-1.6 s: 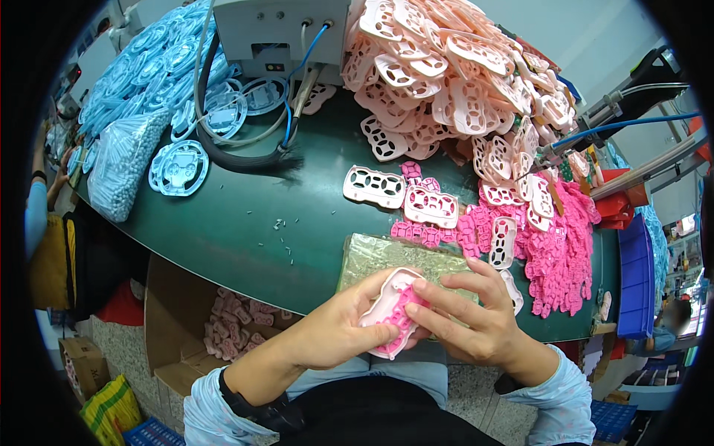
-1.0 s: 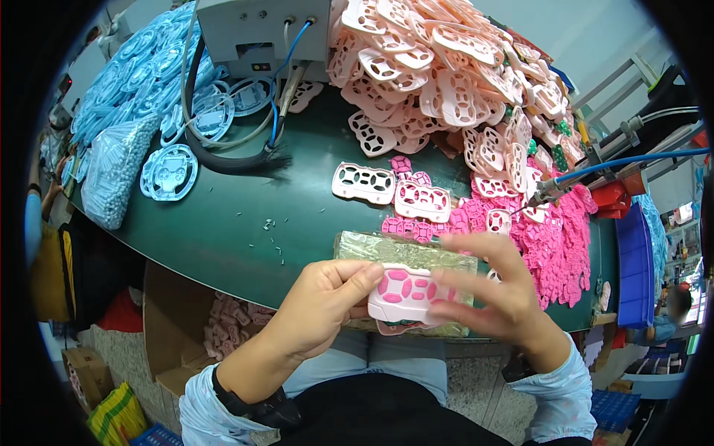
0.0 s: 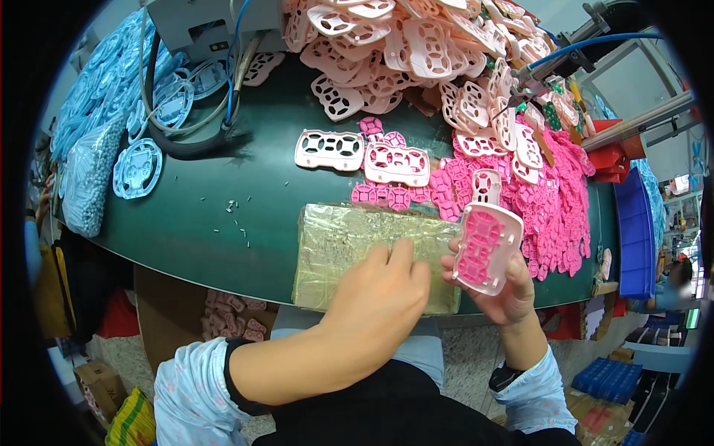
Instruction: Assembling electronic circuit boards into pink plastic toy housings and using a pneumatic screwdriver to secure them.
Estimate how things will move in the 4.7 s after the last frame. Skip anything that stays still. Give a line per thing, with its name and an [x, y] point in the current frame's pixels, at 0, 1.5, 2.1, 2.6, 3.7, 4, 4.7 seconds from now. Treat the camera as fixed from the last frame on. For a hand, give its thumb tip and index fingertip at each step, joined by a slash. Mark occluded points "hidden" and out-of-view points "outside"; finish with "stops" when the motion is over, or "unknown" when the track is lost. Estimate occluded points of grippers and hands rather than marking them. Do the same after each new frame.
pale pink perforated front shell: [486, 248] [378, 292] [385, 309] [388, 301] [372, 244] [396, 285] [397, 272]
pink back shell with circuit board: hidden [348, 293] [383, 295] [386, 289] [370, 268] [395, 276] [398, 273]
bright pink button pad: [479, 248] [379, 288] [390, 314] hidden [369, 235] hidden hidden
left hand: [404, 302]/[412, 277] [378, 317]/[365, 253] [371, 334]/[370, 283] [393, 316]/[361, 216] [371, 250]/[384, 230] [370, 299]/[373, 251] [380, 284]/[388, 262]
right hand: [513, 263]/[464, 218] [385, 322]/[396, 266] [437, 250]/[410, 281] [388, 269]/[385, 268] [386, 316]/[394, 272] [405, 303]/[406, 265] [405, 290]/[403, 257]

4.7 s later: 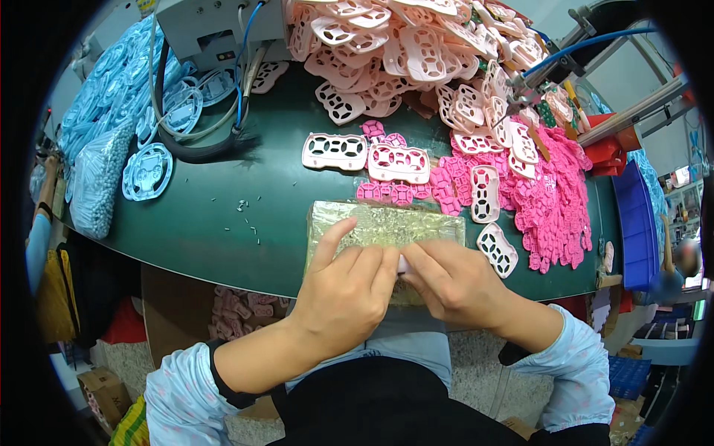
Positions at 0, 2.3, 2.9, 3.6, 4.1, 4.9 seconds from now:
pale pink perforated front shell: [402, 265] [412, 276] [401, 273] [409, 268] [397, 267] [268, 334]
pink back shell with circuit board: [402, 262] [409, 269] [401, 266] [408, 262] [397, 261] [268, 328]
pneumatic screwdriver: [580, 38] [494, 231] [442, 221] hidden hidden [587, 124]
left hand: [385, 278]/[393, 255] [396, 293]/[405, 251] [433, 318]/[435, 273] [432, 318]/[440, 274] [445, 312]/[446, 264] [240, 372]/[280, 308]
right hand: [410, 282]/[407, 251] [670, 177]/[647, 172] unknown

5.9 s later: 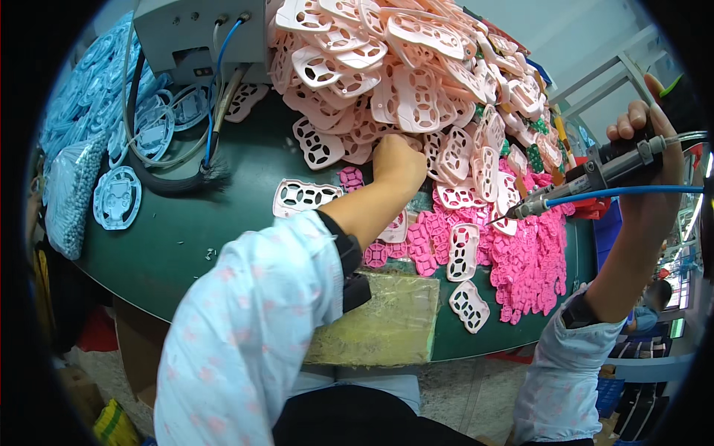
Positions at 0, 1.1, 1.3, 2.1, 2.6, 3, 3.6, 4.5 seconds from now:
pneumatic screwdriver: [616, 165] [599, 117] stops
pale pink back shell: hidden [387, 301] [387, 305] [367, 348] [387, 330] [390, 332] [392, 329] [385, 327]
green circuit board: hidden [471, 234] [501, 244] [388, 309] [388, 364] [392, 345] [407, 358] [404, 373]
left hand: [419, 154]/[420, 156] [361, 321]/[378, 201] [378, 350]/[412, 277] [369, 330]/[370, 312] [358, 359]/[377, 351] [368, 347]/[388, 332] [366, 356]/[389, 347] [376, 377]/[397, 361]
right hand: [660, 120]/[631, 77] [501, 246]/[506, 223] [528, 268]/[534, 242] [384, 350]/[391, 331] [417, 347]/[411, 339] [405, 354]/[406, 335] [415, 348]/[416, 340] [415, 336]/[412, 323]

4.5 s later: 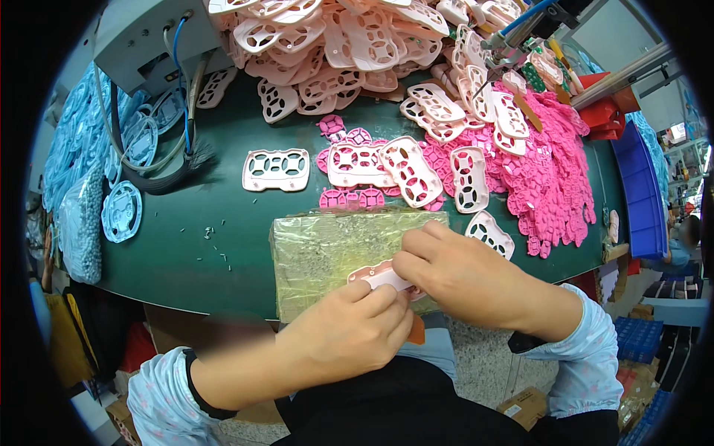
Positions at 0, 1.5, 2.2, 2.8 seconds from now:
green circuit board: [415, 329] [419, 332] [399, 292] [392, 287]
left hand: [385, 338]/[405, 317] [385, 333]/[401, 309] [374, 326]/[380, 276] [378, 325]/[387, 294]
right hand: [421, 284]/[413, 270] [435, 306]/[437, 289] [430, 286]/[418, 273] [426, 299]/[408, 281]

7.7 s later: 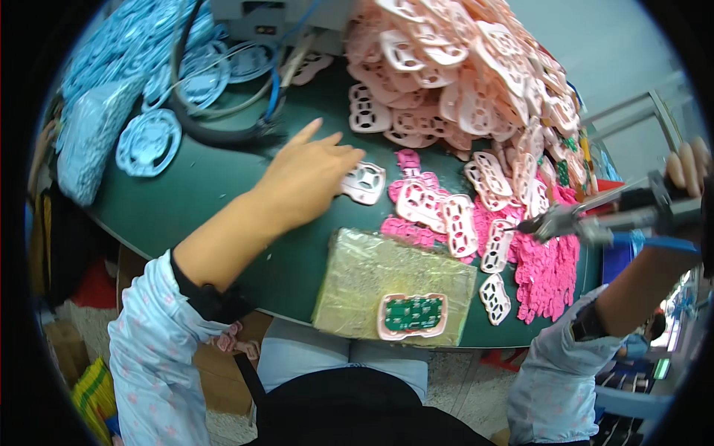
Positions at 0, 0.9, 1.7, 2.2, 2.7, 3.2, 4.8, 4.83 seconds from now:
pneumatic screwdriver: [634, 205] [649, 151] stops
pale pink perforated front shell: [359, 181] [342, 238] [380, 289] [405, 233] [399, 243] [413, 307] [466, 287] [463, 290]
bright pink button pad: hidden hidden [451, 294] [406, 234] [398, 250] [397, 304] [460, 284] [458, 286]
left hand: [333, 193]/[360, 154] [336, 234]/[350, 220] [346, 216]/[399, 263] [395, 254]/[409, 212] [394, 268]/[401, 220] [395, 280]/[427, 273] [394, 342]/[406, 277] [392, 341]/[405, 277]

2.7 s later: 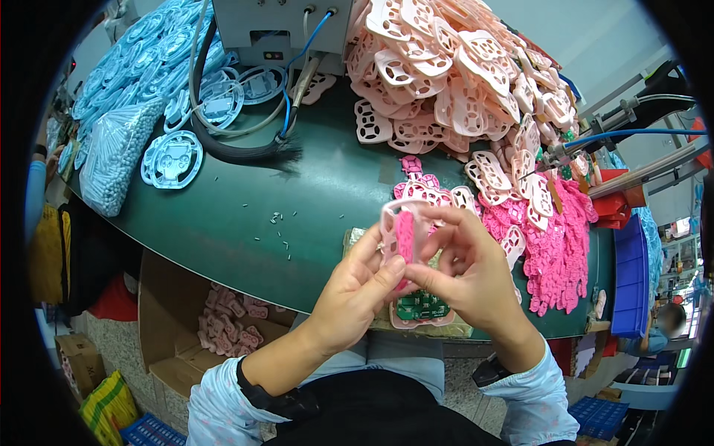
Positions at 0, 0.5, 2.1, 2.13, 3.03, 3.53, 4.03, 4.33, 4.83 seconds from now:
pale pink back shell: [423, 311] [423, 311] [421, 310] [420, 310] [387, 298] [395, 304] [383, 294] [380, 295] [386, 291]
green circuit board: [422, 304] [422, 304] [419, 303] [418, 304] [396, 300] hidden hidden hidden hidden
pale pink perforated front shell: [404, 237] [420, 295] [471, 277] [469, 280] [412, 305] [413, 308] [401, 298] [401, 300] [407, 295]
bright pink button pad: [404, 243] [405, 292] [466, 274] [464, 277] [415, 304] [416, 314] [403, 288] [402, 297] [412, 296]
left hand: [400, 258]/[405, 218] [402, 269]/[433, 266] [407, 335]/[413, 269] [405, 334]/[413, 270] [396, 338]/[392, 266] [400, 344]/[402, 267] [400, 333]/[387, 257] [388, 328]/[390, 257] [393, 323]/[391, 252]
right hand: [413, 270]/[420, 221] [439, 281]/[435, 258] [488, 299]/[467, 239] [485, 299]/[463, 242] [409, 346]/[415, 285] [412, 350]/[415, 296] [402, 332]/[402, 289] [402, 340]/[394, 286] [409, 336]/[401, 282]

